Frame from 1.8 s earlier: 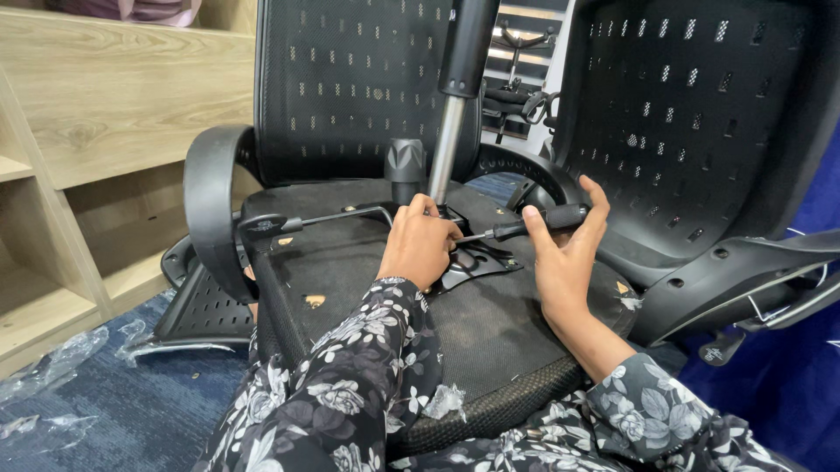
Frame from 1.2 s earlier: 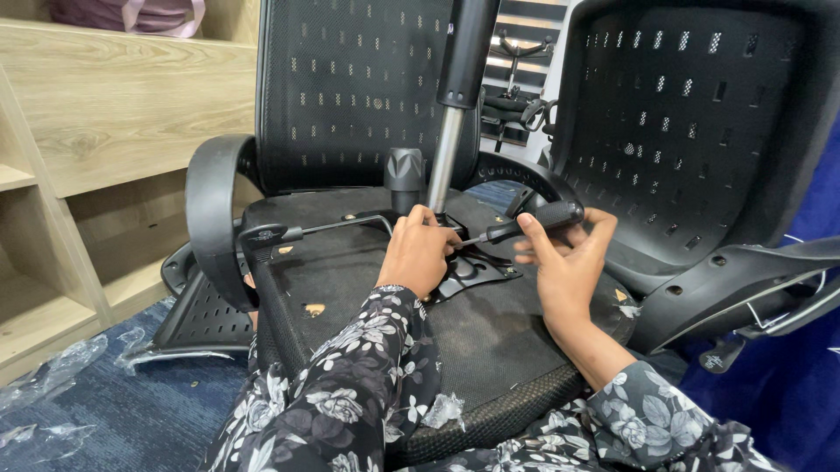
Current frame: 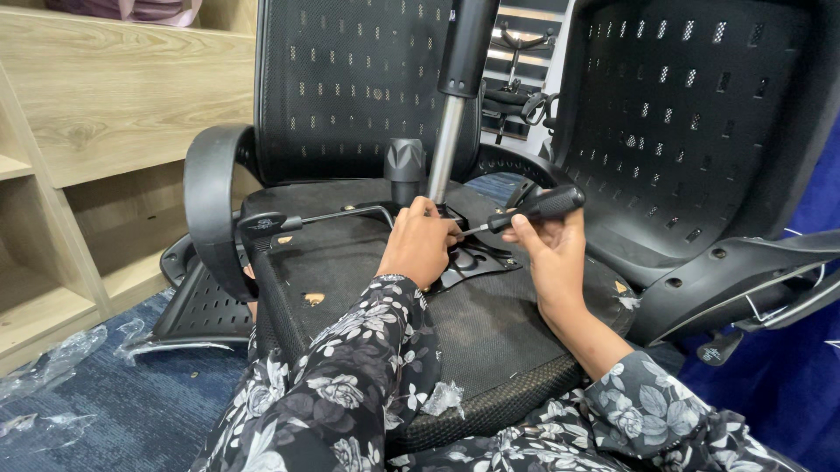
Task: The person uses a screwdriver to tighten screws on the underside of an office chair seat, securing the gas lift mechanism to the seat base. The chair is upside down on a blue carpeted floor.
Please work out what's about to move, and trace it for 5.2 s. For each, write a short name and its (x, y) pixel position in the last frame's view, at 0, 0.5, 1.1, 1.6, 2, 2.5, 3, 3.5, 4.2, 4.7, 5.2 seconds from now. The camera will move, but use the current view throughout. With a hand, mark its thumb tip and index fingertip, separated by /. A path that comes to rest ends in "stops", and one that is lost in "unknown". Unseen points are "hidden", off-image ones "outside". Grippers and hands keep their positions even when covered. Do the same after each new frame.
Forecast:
right hand: (516, 217)/(539, 198) (510, 222)/(523, 212) (516, 218)/(541, 201) (524, 215)/(560, 196) (524, 220)/(572, 195) (526, 222)/(574, 190) (534, 215)/(579, 188) (545, 208)/(574, 202) (548, 206)/(574, 179) (556, 212)/(599, 185) (540, 206)/(570, 190)

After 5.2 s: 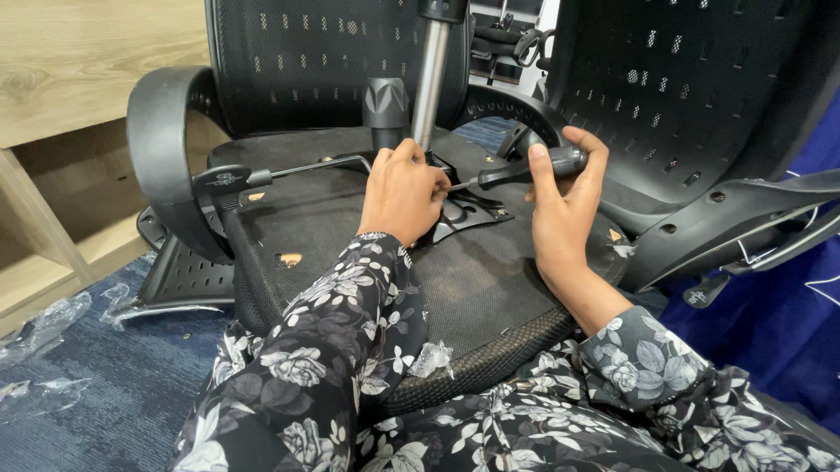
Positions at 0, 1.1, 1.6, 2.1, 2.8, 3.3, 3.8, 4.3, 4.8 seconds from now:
black-handled screwdriver: (517, 172) (520, 169) (518, 178) (515, 185) (512, 194) (516, 199) (511, 201) (506, 200) (502, 193)
left hand: (439, 192)/(446, 186) (441, 192)/(453, 183) (429, 197)/(450, 174) (426, 196)/(447, 181) (435, 198)/(449, 191) (444, 202)/(449, 196) (438, 200)/(446, 195) (438, 202)/(447, 188) (406, 176)/(421, 157)
right hand: (534, 150)/(567, 131) (540, 161)/(573, 128) (552, 165)/(593, 149) (560, 168)/(585, 153) (563, 188)/(563, 172) (560, 199)/(561, 178) (512, 210)/(510, 208) (518, 219)/(516, 188) (527, 210)/(518, 182)

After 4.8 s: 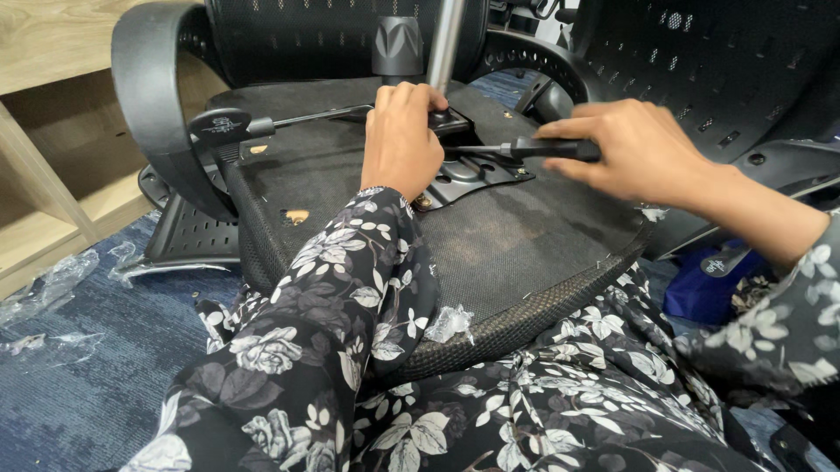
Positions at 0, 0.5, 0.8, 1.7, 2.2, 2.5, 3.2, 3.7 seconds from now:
black-handled screwdriver: (528, 147) (534, 164) (525, 154) (526, 145) (534, 137) (528, 131) (522, 140) (519, 138)
left hand: (423, 127)/(440, 106) (426, 130)/(444, 116) (424, 129)/(443, 115) (425, 129)/(443, 116) (448, 146)/(467, 126) (446, 146)/(465, 127) (427, 141)/(425, 86) (416, 130)/(416, 93)
right hand: (555, 165)/(545, 134) (530, 156)/(532, 183) (534, 170)/(530, 141) (545, 161)/(542, 155) (541, 118)/(530, 131) (557, 153)/(545, 116) (529, 164)/(540, 138) (534, 155)/(536, 132)

